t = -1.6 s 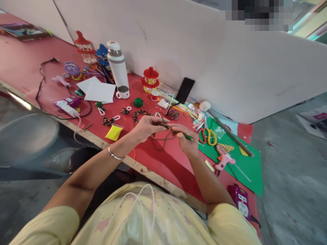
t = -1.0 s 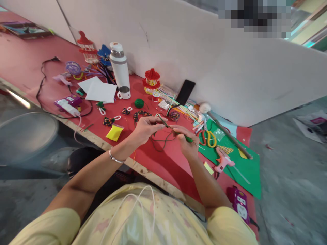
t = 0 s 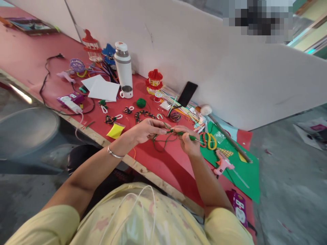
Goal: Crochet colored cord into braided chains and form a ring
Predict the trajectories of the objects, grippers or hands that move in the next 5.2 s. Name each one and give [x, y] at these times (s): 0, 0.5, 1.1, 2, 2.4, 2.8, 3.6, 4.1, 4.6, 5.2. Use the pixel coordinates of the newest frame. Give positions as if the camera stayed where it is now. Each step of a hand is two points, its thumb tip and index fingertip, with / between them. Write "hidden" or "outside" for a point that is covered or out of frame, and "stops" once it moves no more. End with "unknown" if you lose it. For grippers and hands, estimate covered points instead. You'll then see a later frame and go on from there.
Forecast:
green-handled crochet hook: [188, 136] [189, 137] [190, 138] [195, 140] [193, 143] [186, 146] [178, 145] [183, 145] [187, 145] [193, 142]
right hand: [184, 134]/[175, 131] [186, 133]/[177, 134] [186, 136]/[178, 139] [185, 138]/[178, 141] [182, 140]/[175, 142] [176, 140]/[170, 138] [170, 141]/[169, 134] [173, 144]/[168, 139] [177, 141]/[171, 138] [182, 138]/[175, 138]

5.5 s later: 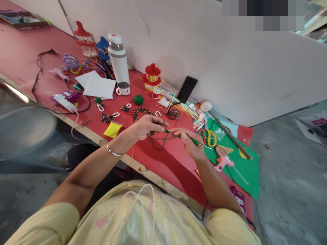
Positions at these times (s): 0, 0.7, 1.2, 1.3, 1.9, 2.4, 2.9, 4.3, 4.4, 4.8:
green-handled crochet hook: [191, 140] [187, 141] [181, 138] [182, 137] [192, 142] [198, 146] [196, 148] [201, 142] [198, 140] [194, 136]
green crocheted cord: [167, 132] [169, 128] [170, 124] [169, 123] [168, 128] [170, 131] [171, 132] [172, 135] [173, 135] [175, 133]
left hand: [166, 131]/[168, 127] [171, 128]/[169, 121] [172, 122]/[171, 116] [171, 123]/[170, 116] [167, 129]/[172, 120] [169, 132]/[175, 123] [173, 132]/[176, 123] [171, 139]/[179, 133] [172, 138]/[179, 132] [177, 135]/[180, 125]
right hand: [182, 134]/[174, 135] [179, 134]/[172, 132] [173, 133]/[172, 124] [174, 133]/[172, 124] [180, 143]/[176, 133] [183, 149]/[180, 138] [182, 148]/[179, 139] [190, 144]/[183, 141] [191, 140]/[182, 138] [194, 133]/[186, 132]

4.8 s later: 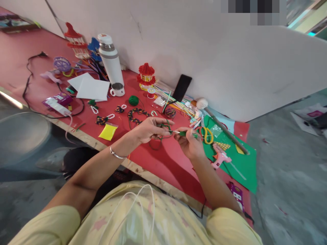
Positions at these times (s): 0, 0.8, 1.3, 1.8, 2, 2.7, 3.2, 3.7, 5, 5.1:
green-handled crochet hook: [188, 134] [188, 133] [187, 132] [187, 133] [187, 134] [187, 132] [189, 132] [193, 132] [195, 135] [193, 138]
left hand: [171, 133]/[174, 124] [172, 130]/[173, 121] [174, 129]/[173, 119] [171, 126]/[171, 118] [172, 127]/[170, 115] [168, 121]/[169, 117] [170, 132]/[173, 122] [170, 133]/[173, 122] [171, 130]/[171, 122] [172, 129]/[171, 122]
right hand: [188, 131]/[180, 131] [184, 127]/[179, 126] [184, 127]/[178, 125] [183, 129]/[178, 126] [180, 130]/[176, 127] [183, 129]/[177, 126] [186, 129]/[179, 130] [190, 127]/[183, 131] [184, 132]/[181, 138] [183, 134]/[179, 139]

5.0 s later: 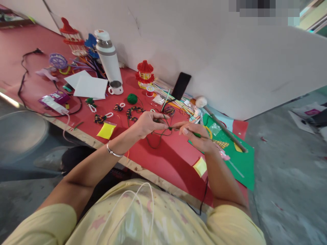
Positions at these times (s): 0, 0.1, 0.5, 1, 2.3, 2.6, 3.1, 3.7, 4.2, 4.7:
green-handled crochet hook: [194, 133] [192, 136] [194, 136] [192, 137] [193, 146] [195, 144] [195, 136] [196, 135] [188, 143] [177, 144]
right hand: [183, 131]/[179, 136] [182, 133]/[178, 138] [183, 133]/[178, 138] [182, 136]/[177, 140] [179, 142]/[172, 139] [182, 142]/[174, 138] [186, 137]/[178, 138] [185, 137]/[178, 140] [175, 136]/[170, 134] [169, 136]/[164, 133]

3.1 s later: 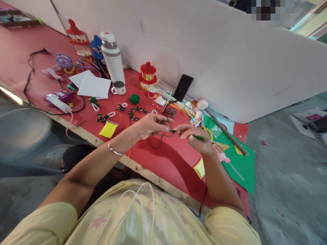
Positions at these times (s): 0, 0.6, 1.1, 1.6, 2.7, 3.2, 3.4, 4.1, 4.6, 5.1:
green-handled crochet hook: [197, 137] [197, 136] [189, 143] [179, 144] [187, 140] [190, 134] [190, 132] [183, 135] [174, 135] [185, 136]
green crocheted cord: [172, 131] [172, 130] [171, 125] [169, 125] [164, 129] [164, 129] [166, 129] [166, 125] [166, 120] [161, 122]
left hand: [172, 131]/[173, 123] [171, 129]/[172, 122] [173, 125]/[171, 117] [170, 124]/[169, 118] [162, 129]/[165, 123] [163, 129]/[167, 121] [165, 129]/[170, 120] [169, 125]/[168, 111] [168, 120]/[166, 109] [162, 122]/[165, 111]
right hand: [187, 138]/[180, 139] [187, 138]/[180, 140] [177, 137]/[172, 135] [170, 136]/[166, 133] [176, 139]/[169, 138] [181, 133]/[174, 132] [184, 132]/[177, 130] [174, 133]/[168, 128] [167, 129]/[165, 123] [174, 133]/[171, 127]

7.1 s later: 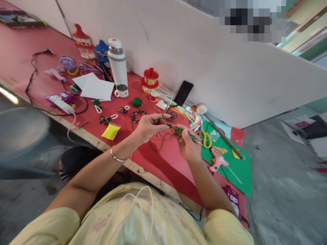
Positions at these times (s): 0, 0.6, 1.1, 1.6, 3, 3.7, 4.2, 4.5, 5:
green-handled crochet hook: [186, 135] [177, 135] [188, 137] [193, 142] [184, 140] [186, 140] [190, 130] [192, 132] [195, 134]
green crocheted cord: [171, 127] [168, 119] [164, 124] [163, 129] [171, 129] [173, 126] [173, 127] [173, 129] [173, 133]
left hand: [171, 128]/[171, 117] [171, 121]/[168, 110] [165, 125]/[167, 116] [161, 130]/[167, 124] [173, 131]/[174, 119] [172, 127]/[171, 115] [169, 128]/[171, 121] [171, 130]/[172, 123] [170, 132]/[171, 127]
right hand: [182, 130]/[177, 126] [170, 131]/[170, 123] [178, 135]/[175, 129] [182, 141]/[179, 135] [171, 136]/[173, 132] [177, 132]/[174, 127] [183, 128]/[180, 126] [184, 130]/[181, 129] [184, 135]/[180, 133]

